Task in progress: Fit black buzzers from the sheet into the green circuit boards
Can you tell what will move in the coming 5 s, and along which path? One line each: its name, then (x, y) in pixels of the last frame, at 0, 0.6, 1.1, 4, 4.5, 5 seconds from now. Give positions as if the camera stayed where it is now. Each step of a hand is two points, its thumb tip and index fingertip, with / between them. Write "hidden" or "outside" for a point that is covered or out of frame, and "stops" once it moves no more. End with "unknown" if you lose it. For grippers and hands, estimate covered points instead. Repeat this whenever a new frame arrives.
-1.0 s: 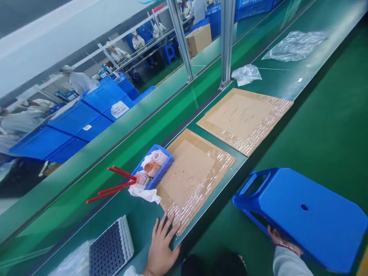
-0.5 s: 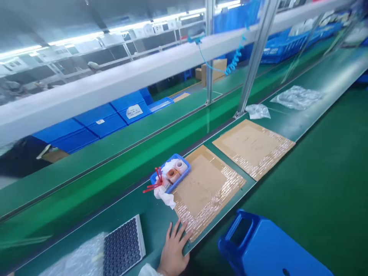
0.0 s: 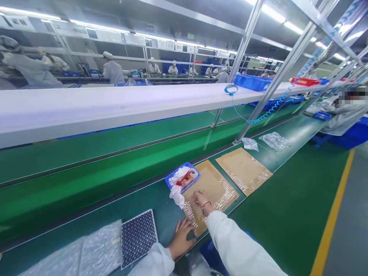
small blue basket with cloth and red sticks: (182, 179) (182, 180) (183, 182) hidden (240, 146) (240, 146)
left hand: (193, 241)/(197, 229) (167, 199)/(170, 199) (170, 192)/(172, 192) unknown
right hand: (192, 189)/(191, 191) (185, 184)/(187, 187) (187, 187)/(190, 189) unknown

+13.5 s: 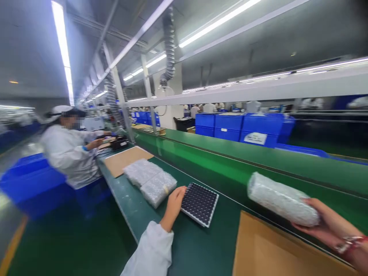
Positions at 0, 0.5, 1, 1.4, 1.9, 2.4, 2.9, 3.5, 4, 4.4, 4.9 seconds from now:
bubble-wrapped pack of green circuit boards: hidden (290, 251) (287, 249) (276, 238) (273, 236) (268, 220) (301, 217) outside outside (301, 274) (286, 269)
left hand: (186, 188)/(190, 188) (271, 253)/(263, 231) (265, 254)/(253, 247) (256, 238)/(246, 238) (253, 236)/(243, 226) (266, 238)/(268, 208) (296, 242)/(272, 181) outside/(315, 223) outside/(329, 239) outside/(283, 245) outside

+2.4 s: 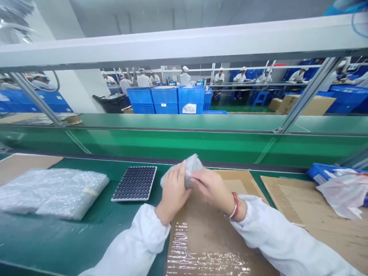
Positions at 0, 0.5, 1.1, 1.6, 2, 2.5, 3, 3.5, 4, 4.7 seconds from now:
bubble-wrapped pack of green circuit boards: (185, 172) (191, 162) (209, 193) (212, 196) (202, 194) (196, 196) stops
left hand: (188, 183)/(186, 163) (189, 181)/(172, 143) (196, 208)/(191, 164) (198, 209)/(198, 170) (192, 204)/(192, 184) (205, 223)/(207, 195) (207, 219)/(207, 196) (202, 214)/(208, 205) (198, 202)/(204, 204) (199, 205)/(201, 210)
right hand: (195, 180)/(189, 181) (218, 159)/(215, 147) (223, 175)/(219, 174) (227, 178)/(221, 177) (208, 182)/(207, 180) (217, 218)/(206, 200) (209, 192)/(207, 193) (208, 189)/(207, 197) (211, 191)/(212, 198) (210, 192)/(204, 194)

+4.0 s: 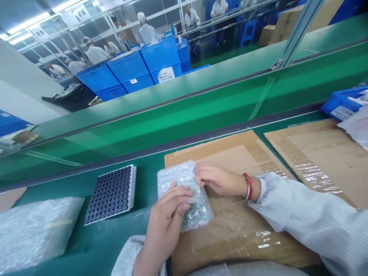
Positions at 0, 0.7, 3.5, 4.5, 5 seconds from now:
left hand: (188, 202)/(196, 201) (189, 206)/(194, 210) unknown
right hand: (203, 178)/(206, 189) (200, 184)/(195, 186) unknown

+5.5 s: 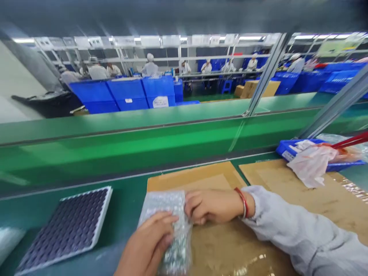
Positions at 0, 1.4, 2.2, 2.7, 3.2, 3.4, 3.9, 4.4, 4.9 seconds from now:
bubble-wrapped pack of green circuit boards: (167, 228) (171, 229) (173, 229) (161, 232) (166, 230) (166, 229) (165, 233) (164, 232) (194, 221)
left hand: (171, 235)/(178, 228) (180, 241)/(176, 220) (173, 205)/(157, 223) (93, 247)/(30, 238) (163, 258)/(153, 216) (165, 251)/(167, 215) (173, 242)/(183, 222) (130, 230)/(150, 213) (152, 229)/(165, 195)
right hand: (196, 221)/(206, 226) (199, 221)/(205, 231) (199, 224)/(205, 226) (201, 220)/(201, 219) (194, 196)/(194, 199) (194, 191)/(196, 194) (187, 237)/(185, 214) (163, 226)/(174, 190) (200, 199)/(191, 195)

